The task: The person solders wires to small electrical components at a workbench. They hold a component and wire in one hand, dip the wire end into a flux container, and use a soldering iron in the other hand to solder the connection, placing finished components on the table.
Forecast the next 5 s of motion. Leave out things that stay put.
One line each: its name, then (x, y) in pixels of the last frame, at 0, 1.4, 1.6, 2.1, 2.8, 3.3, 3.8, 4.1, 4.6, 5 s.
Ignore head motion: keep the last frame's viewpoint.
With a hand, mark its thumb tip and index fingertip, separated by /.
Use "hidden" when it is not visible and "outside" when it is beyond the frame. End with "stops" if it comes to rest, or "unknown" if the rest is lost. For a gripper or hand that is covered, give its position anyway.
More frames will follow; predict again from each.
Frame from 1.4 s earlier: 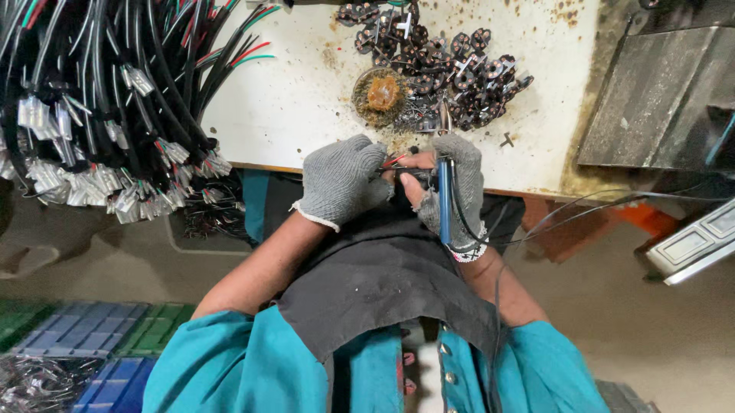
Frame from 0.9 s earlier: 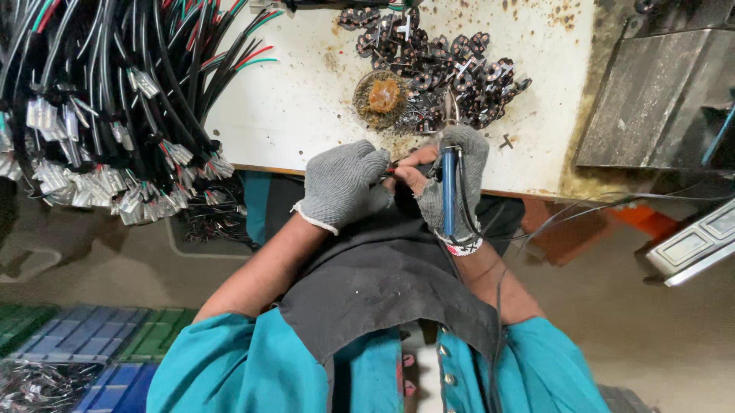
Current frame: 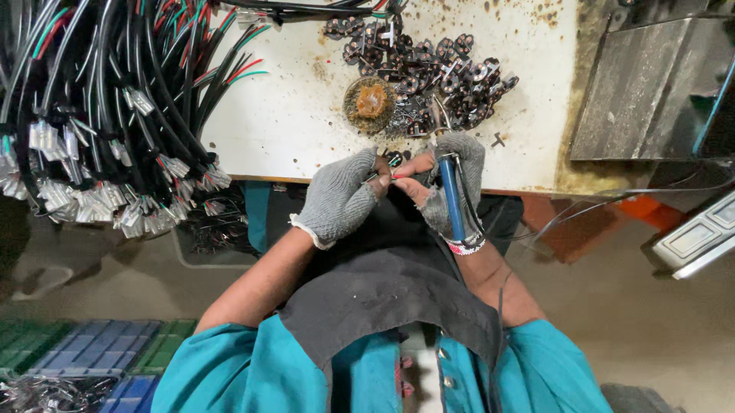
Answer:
blue-handled soldering iron: (447, 174) (448, 175) (446, 175) (441, 177) (444, 191) (423, 181) (416, 185) (416, 186) (430, 220) (428, 218)
black cable with red and green wires and small attached component: (394, 161) (326, 89) (324, 89) (322, 89) (397, 179) (384, 166) stops
left hand: (384, 180)/(381, 177) (343, 122)/(333, 121) (343, 120)/(331, 119) (341, 119)/(328, 124) (379, 209)/(377, 202) (374, 174)/(367, 169) stops
right hand: (393, 181)/(412, 166) (406, 165)/(427, 154) (404, 166)/(430, 151) (404, 166)/(424, 156) (399, 184)/(408, 171) (390, 177)/(394, 155) (386, 179)/(393, 158) (388, 179)/(392, 158) (401, 220)/(410, 196) (406, 211)/(410, 199)

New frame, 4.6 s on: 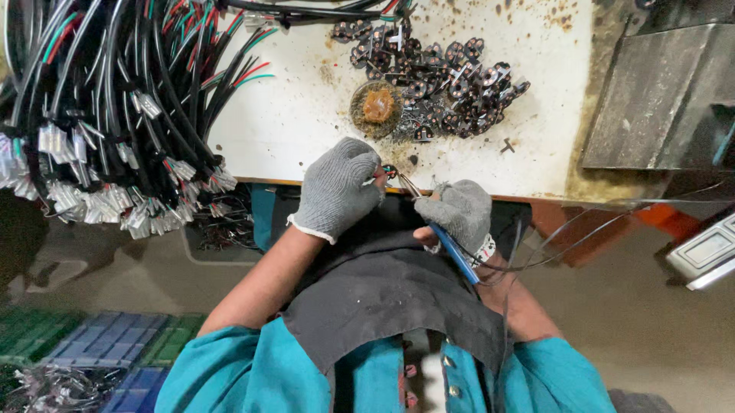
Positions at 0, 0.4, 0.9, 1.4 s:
right hand: (407, 227)/(416, 202) (412, 217)/(417, 205) (410, 223)/(410, 216) (418, 221)/(416, 209)

